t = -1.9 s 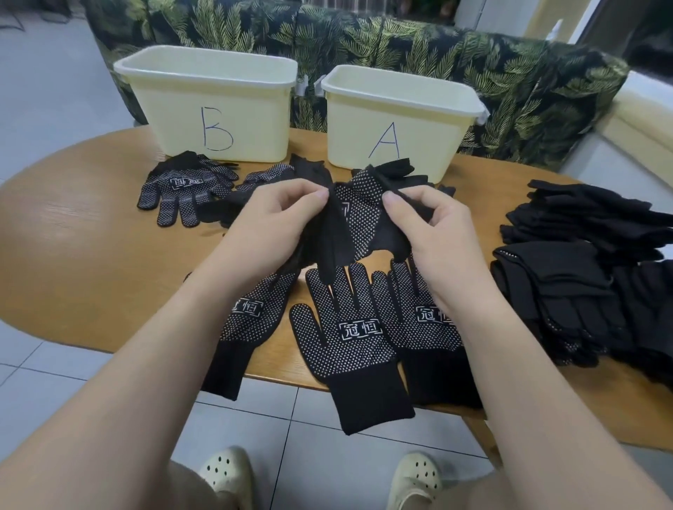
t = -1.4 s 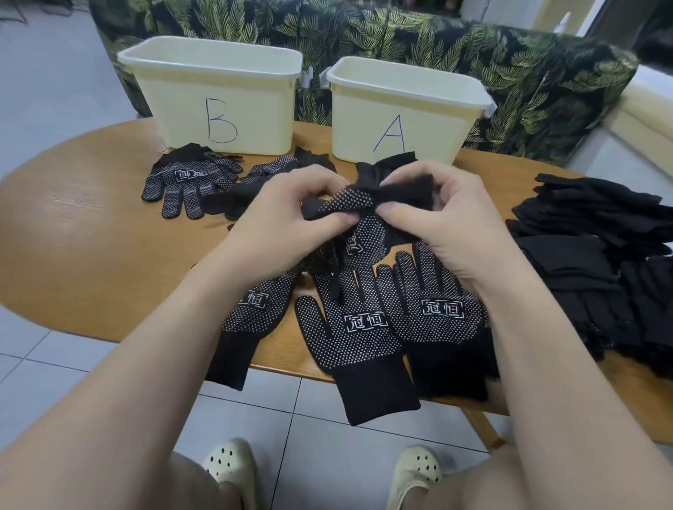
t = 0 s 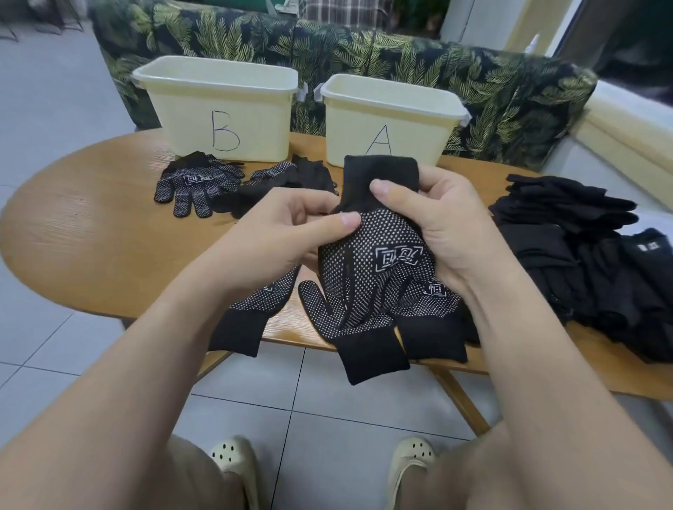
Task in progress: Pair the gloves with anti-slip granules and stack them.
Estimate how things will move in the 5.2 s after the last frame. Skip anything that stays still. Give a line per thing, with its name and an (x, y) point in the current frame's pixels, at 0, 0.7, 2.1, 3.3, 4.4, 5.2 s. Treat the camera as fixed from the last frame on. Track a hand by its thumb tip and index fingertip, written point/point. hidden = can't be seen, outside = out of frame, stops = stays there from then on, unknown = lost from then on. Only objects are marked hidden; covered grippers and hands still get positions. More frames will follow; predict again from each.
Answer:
black glove with white grip dots: (376, 240) (301, 205) (254, 206) (233, 275) (243, 290) (245, 303)
left hand: (348, 218)/(354, 233) (270, 155)/(276, 147) (234, 177)/(236, 168) (199, 247)/(196, 284) (211, 284)/(207, 274) (230, 269)/(230, 245)
right hand: (376, 194)/(370, 179) (326, 264)/(317, 249) (259, 188)/(258, 179) (246, 314)/(245, 311) (270, 320)/(255, 314) (253, 346)/(283, 347)

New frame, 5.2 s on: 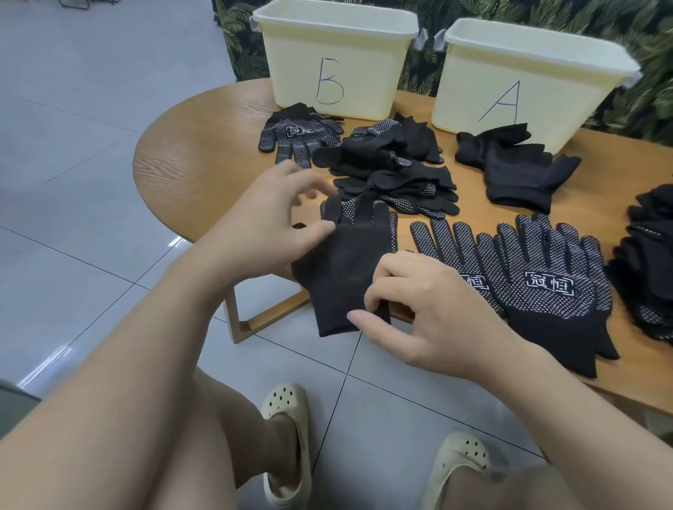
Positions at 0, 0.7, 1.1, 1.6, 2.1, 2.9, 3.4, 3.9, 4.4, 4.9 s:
black glove with white grip dots: (345, 263) (329, 252) (327, 244) (329, 243) (331, 242) (338, 253) (334, 247) (330, 245) (326, 245) (321, 243)
black glove with white grip dots: (347, 271) (330, 253) (326, 248) (328, 247) (329, 246) (337, 257) (334, 251) (329, 249) (325, 249) (320, 246)
left hand: (333, 226)/(335, 200) (303, 233)/(299, 238) (283, 206)/(276, 207) (281, 185)/(273, 194) (284, 191)/(283, 194) (345, 220)/(342, 211) (329, 212)/(318, 204) (317, 205)/(311, 204) (269, 189)/(264, 198) (265, 218)/(245, 225)
right hand: (353, 307)/(379, 315) (374, 235)/(376, 242) (375, 224)/(368, 221) (377, 235)/(369, 228) (379, 234)/(378, 226) (368, 216)/(378, 228) (375, 219)/(384, 227) (383, 228)/(380, 224) (381, 237)/(362, 226) (388, 243)/(355, 228)

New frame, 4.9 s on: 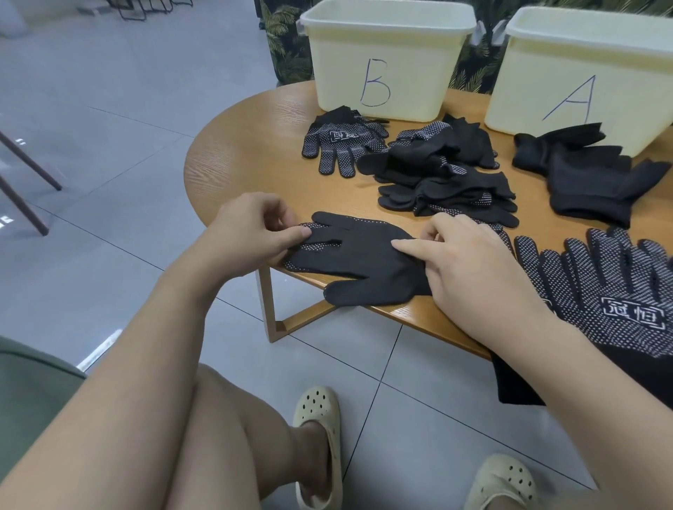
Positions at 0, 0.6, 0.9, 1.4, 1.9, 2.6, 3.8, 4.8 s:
left hand: (309, 228)/(289, 235) (302, 204)/(293, 218) (295, 205)/(287, 220) (300, 213)/(291, 228) (326, 241)/(323, 247) (312, 219)/(305, 222) (286, 231)/(293, 234) (308, 251)/(294, 255)

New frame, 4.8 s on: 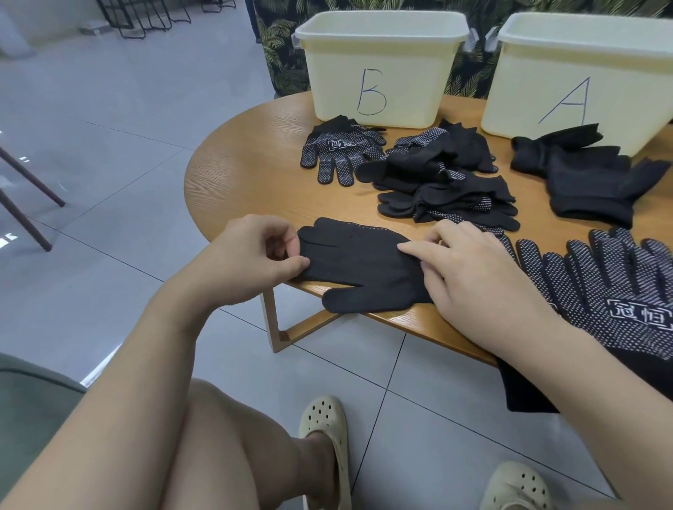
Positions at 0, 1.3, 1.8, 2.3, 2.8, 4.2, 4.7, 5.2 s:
black glove with white grip dots: (366, 263) (380, 261) (387, 250) (425, 246) (392, 256) (392, 253) (411, 268) (392, 265)
black glove with white grip dots: (364, 265) (379, 263) (386, 252) (425, 248) (391, 262) (392, 255) (411, 272) (394, 269)
left hand: (309, 260)/(295, 265) (382, 267)/(363, 211) (397, 256)/(367, 208) (384, 260)/(376, 247) (350, 251)/(367, 242) (378, 246)/(392, 232) (401, 255)/(410, 218) (378, 252)/(386, 216)
right hand: (431, 264)/(408, 245) (430, 256)/(447, 256) (429, 243)/(461, 264) (471, 209)/(480, 213) (403, 237)/(406, 231) (378, 299)/(381, 285) (415, 285)/(423, 252) (417, 307)/(424, 259)

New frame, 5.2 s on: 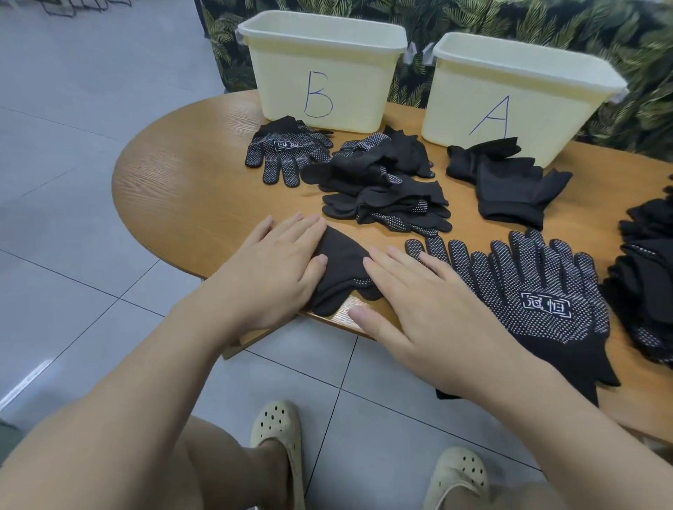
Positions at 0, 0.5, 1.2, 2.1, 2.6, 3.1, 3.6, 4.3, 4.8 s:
black glove with white grip dots: (334, 265) (337, 274) (371, 228) outside outside outside outside outside outside
black glove with white grip dots: (336, 269) (337, 278) (371, 234) outside outside outside outside outside outside
left hand: (319, 253)/(329, 217) (344, 247)/(351, 234) (371, 196)/(362, 190) outside outside outside/(659, 247) outside (645, 262)/(630, 218) (386, 218)/(371, 171)
right hand: (354, 306)/(365, 260) (368, 262)/(374, 270) (392, 216)/(385, 201) outside outside outside outside outside (464, 229)/(454, 198)

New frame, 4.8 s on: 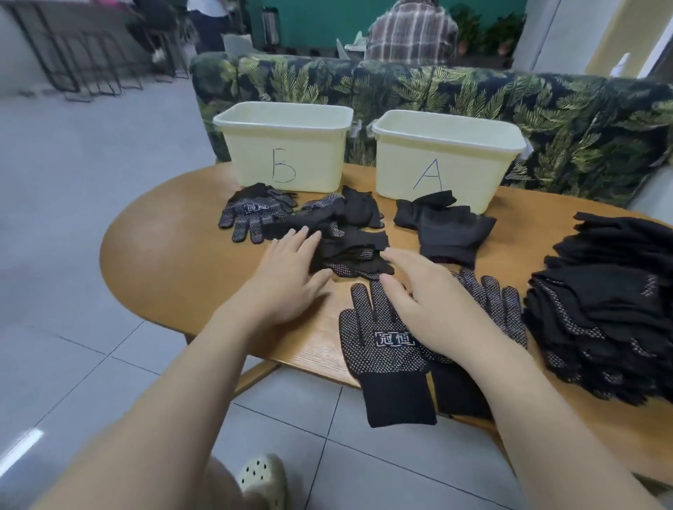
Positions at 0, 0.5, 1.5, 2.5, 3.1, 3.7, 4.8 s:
black glove with white grip dots: (347, 246) (339, 244) (308, 232) (316, 277) (356, 222) (393, 222) (368, 336)
left hand: (330, 267)/(318, 227) (326, 244)/(327, 236) (255, 212)/(266, 218) (290, 296)/(299, 268) (319, 277)/(321, 261) (327, 232)/(340, 260) (358, 286)/(366, 286)
right hand: (384, 273)/(379, 247) (362, 252)/(359, 229) (355, 199)/(348, 202) (340, 206)/(337, 207) (383, 168)/(376, 166) (414, 168)/(413, 164) (395, 373)/(382, 367)

